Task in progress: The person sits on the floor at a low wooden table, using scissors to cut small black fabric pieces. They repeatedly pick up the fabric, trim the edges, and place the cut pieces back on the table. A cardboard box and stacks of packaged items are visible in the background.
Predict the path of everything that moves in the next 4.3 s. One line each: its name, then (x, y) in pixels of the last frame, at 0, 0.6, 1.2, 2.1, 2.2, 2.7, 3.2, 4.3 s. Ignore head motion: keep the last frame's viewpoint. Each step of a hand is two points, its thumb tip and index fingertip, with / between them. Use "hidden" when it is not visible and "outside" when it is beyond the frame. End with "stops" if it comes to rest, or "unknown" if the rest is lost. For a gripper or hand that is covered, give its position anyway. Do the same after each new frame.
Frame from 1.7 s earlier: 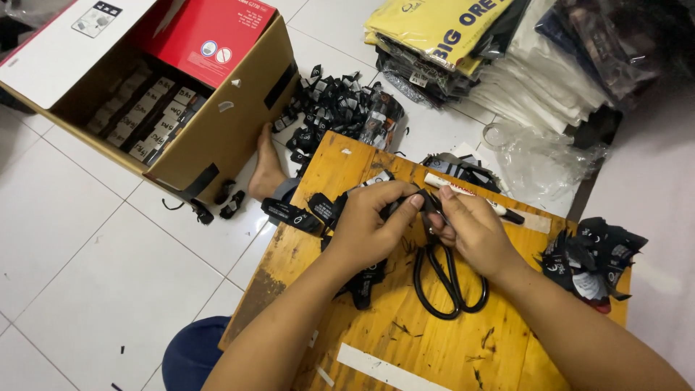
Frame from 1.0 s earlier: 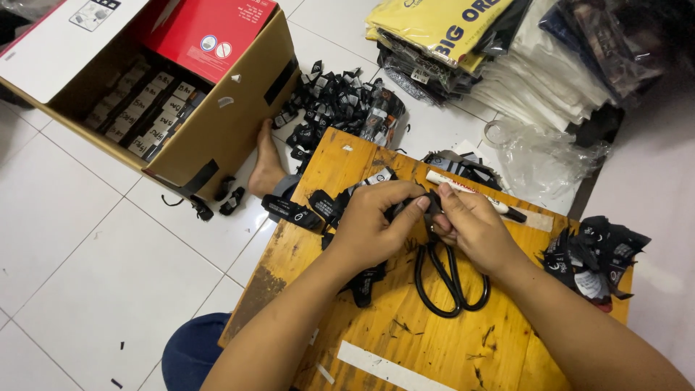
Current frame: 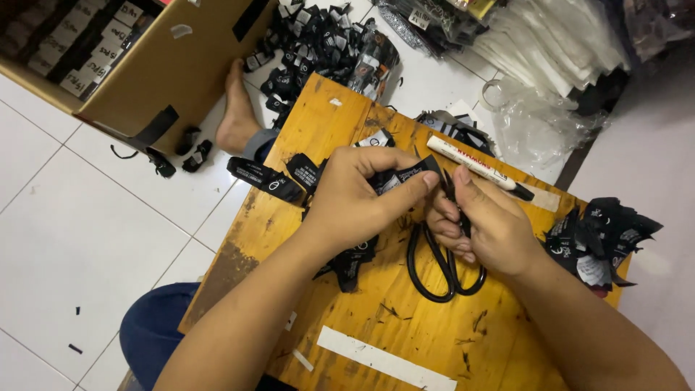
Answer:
bunch of black fabric labels: (408, 175) (408, 180) (410, 180) (410, 183) (411, 184) (413, 185) (428, 177) (425, 176)
small black thread snips: (456, 201) (454, 202) (454, 201) (459, 202) (457, 201) (455, 201) (509, 178) (488, 216)
left hand: (434, 169)/(439, 173) (434, 176)/(438, 181) (436, 177)/(440, 182) (439, 181)/(442, 188) (440, 183)/(443, 190) (442, 185)/(446, 189) (430, 178)/(451, 169) (426, 152)/(444, 138)
right hand: (461, 162)/(450, 220) (460, 167)/(453, 224) (461, 165)/(457, 223) (463, 166)/(459, 225) (463, 165)/(459, 224) (463, 164)/(458, 226) (460, 174)/(460, 170) (437, 191)/(434, 188)

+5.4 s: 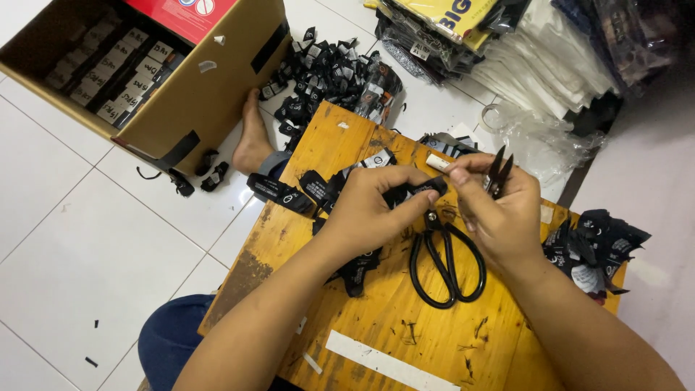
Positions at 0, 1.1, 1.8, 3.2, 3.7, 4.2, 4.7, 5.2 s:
small black thread snips: (495, 179) (478, 178) (480, 182) (447, 203) stops
right hand: (453, 175)/(446, 169) (452, 177)/(445, 182) (436, 186)/(438, 178) (458, 164)/(438, 223) (459, 162)/(442, 223) (457, 162)/(440, 222) (460, 162)/(444, 222) (460, 162)/(446, 223)

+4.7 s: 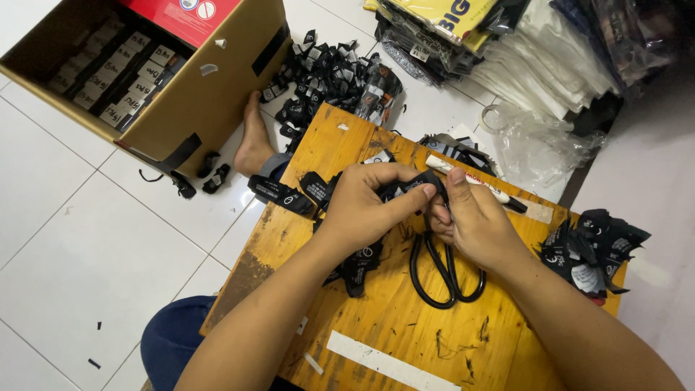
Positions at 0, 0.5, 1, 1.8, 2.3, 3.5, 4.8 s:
small black thread snips: (446, 203) (446, 202) (445, 202) (447, 203) (446, 203) (447, 206) (492, 181)
left hand: (430, 183)/(434, 180) (430, 186)/(434, 183) (431, 186)/(436, 182) (434, 189)/(437, 188) (435, 191)/(437, 186) (436, 192)/(441, 189) (438, 197)/(447, 179)
right hand: (458, 162)/(443, 222) (458, 162)/(445, 223) (456, 161)/(446, 222) (455, 161)/(445, 222) (452, 158)/(446, 219) (459, 157)/(438, 222) (435, 177)/(444, 167)

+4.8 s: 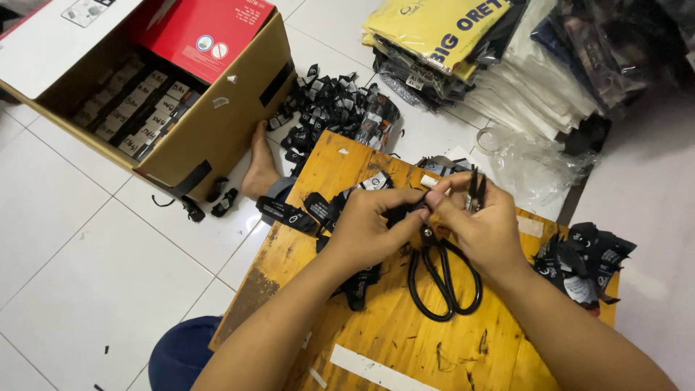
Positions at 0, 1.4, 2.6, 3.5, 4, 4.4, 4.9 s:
bunch of black fabric labels: (404, 210) (421, 197) (414, 198) (411, 208) (405, 198) (405, 199) (397, 194)
small black thread snips: (476, 195) (481, 198) (471, 222) (481, 195) (479, 194) (471, 201) (486, 183)
left hand: (427, 211)/(435, 194) (422, 211)/(414, 151) (408, 182)/(426, 170) (429, 208)/(434, 206) (418, 200)/(424, 202) (419, 194)/(427, 200) (408, 192)/(414, 200)
right hand: (425, 193)/(433, 184) (434, 197)/(442, 188) (427, 210)/(428, 204) (440, 192)/(434, 191) (440, 192)/(437, 190) (429, 202)/(431, 192) (456, 187)/(452, 183)

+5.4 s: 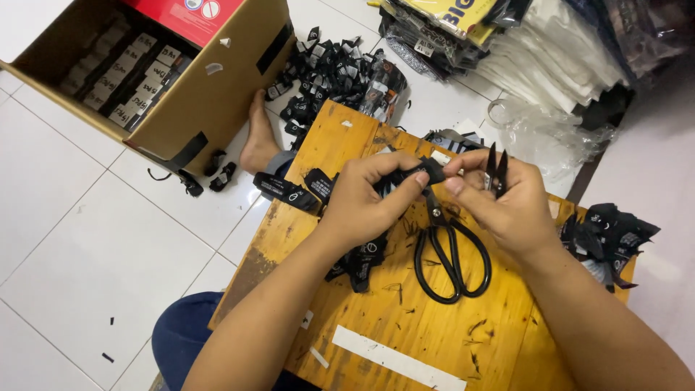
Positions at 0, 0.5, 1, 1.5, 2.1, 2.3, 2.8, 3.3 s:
bunch of black fabric labels: (413, 175) (389, 203) (317, 321) (312, 330) (304, 340) (306, 343) (308, 342) (290, 339)
small black thread snips: (495, 177) (464, 202) (372, 292) (391, 294) (365, 307) (361, 308) (361, 303) (344, 330)
left hand: (423, 168)/(431, 175) (401, 201)/(407, 204) (333, 318)/(331, 317) (325, 323)/(331, 328) (314, 336)/(318, 333) (315, 341)/(317, 337) (316, 338)/(319, 337) (300, 331)/(307, 334)
right hand: (447, 182)/(448, 169) (440, 199)/(432, 203) (371, 280)/(360, 300) (370, 307)/(365, 305) (337, 331)/(339, 331) (338, 333)/(338, 335) (343, 327)/(341, 331) (341, 317)/(356, 357)

